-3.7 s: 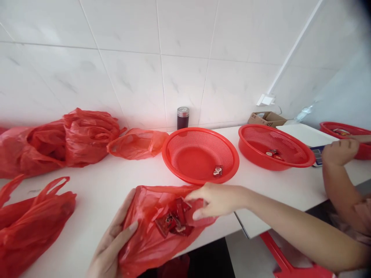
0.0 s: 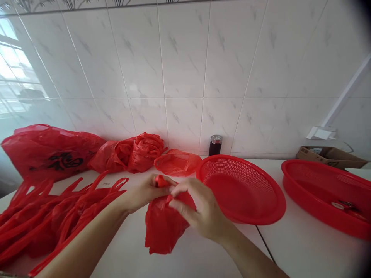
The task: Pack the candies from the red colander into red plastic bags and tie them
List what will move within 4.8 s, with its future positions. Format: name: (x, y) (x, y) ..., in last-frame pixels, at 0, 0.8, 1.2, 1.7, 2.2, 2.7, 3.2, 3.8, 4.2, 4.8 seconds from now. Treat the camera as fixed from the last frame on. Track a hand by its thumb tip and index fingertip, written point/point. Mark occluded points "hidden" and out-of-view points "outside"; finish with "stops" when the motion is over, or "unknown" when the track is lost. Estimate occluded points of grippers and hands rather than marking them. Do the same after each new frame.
red plastic bag: (167, 222) (165, 236) (158, 228) (164, 227) (163, 227) (160, 224) (161, 221) (131, 217) (131, 217) (132, 222)
left hand: (176, 189)/(175, 197) (151, 216)/(155, 224) (133, 220)/(141, 220) (139, 219)/(143, 229) (142, 217)/(146, 221) (138, 214)/(140, 225) (141, 212)/(143, 216) (98, 252)/(82, 233) unknown
right hand: (176, 194)/(174, 190) (185, 192)/(184, 201) (185, 189)/(182, 195) (190, 189)/(185, 193) (179, 193)/(176, 198) (176, 188)/(174, 192) (175, 188)/(174, 192) (154, 193)/(155, 180) (157, 220)/(155, 220) (157, 218)/(154, 221)

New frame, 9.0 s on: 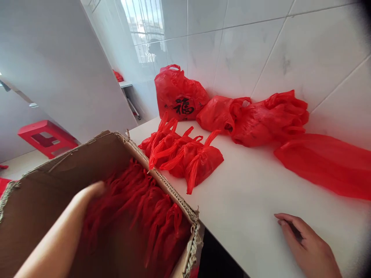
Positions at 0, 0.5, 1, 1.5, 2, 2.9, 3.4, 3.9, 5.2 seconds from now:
tied red candy bag: (204, 163) (209, 166) (107, 186) (107, 219) hidden hidden hidden hidden hidden
tied red candy bag: (184, 158) (184, 158) (184, 158) (184, 158) (184, 158) (117, 183) hidden hidden hidden
tied red candy bag: (169, 151) (169, 151) (169, 151) (169, 151) (169, 151) (169, 151) (169, 151) (169, 151) (111, 250)

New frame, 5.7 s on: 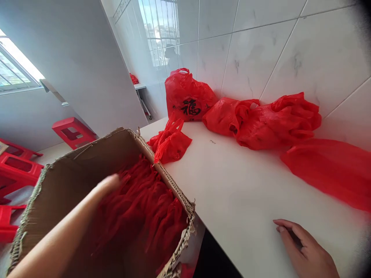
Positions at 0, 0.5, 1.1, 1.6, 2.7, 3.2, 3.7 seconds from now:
tied red candy bag: (174, 146) (174, 144) (115, 243) hidden hidden hidden hidden
tied red candy bag: (161, 142) (161, 142) (161, 142) (161, 142) (150, 153) hidden hidden

